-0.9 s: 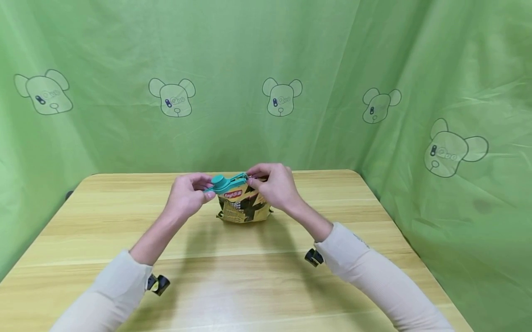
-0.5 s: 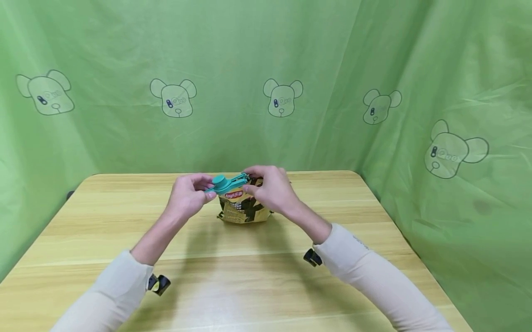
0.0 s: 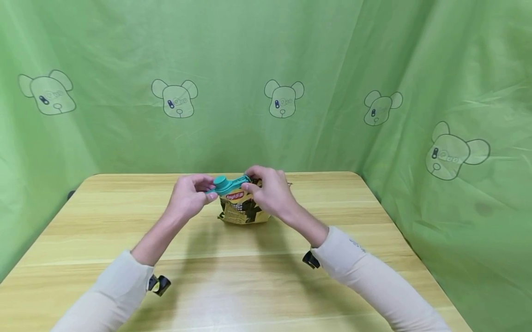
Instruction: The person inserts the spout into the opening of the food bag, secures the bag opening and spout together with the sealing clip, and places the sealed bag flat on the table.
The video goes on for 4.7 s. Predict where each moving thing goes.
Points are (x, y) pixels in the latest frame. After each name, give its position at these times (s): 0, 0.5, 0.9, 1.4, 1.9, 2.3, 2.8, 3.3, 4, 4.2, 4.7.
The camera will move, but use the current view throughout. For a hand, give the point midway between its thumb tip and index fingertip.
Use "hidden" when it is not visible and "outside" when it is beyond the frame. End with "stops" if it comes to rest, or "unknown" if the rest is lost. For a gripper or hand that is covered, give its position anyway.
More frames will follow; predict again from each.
left hand: (231, 189) (238, 188) (244, 189) (247, 189) (247, 189) (247, 188) (247, 188) (245, 188) (237, 195) (236, 198) (238, 203)
right hand: (255, 182) (256, 180) (255, 180) (255, 180) (256, 180) (256, 181) (256, 180) (263, 182) (287, 190) (288, 198) (287, 201)

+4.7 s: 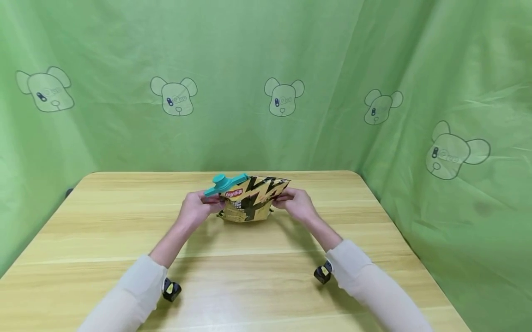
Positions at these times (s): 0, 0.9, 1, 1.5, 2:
yellow and black chip bag: (249, 198) (249, 196) (248, 194) (245, 199) (245, 208)
teal sealing clip with spout: (224, 184) (223, 181) (221, 176) (219, 168) (220, 177)
right hand: (286, 200) (284, 200) (283, 200) (282, 205) (282, 212)

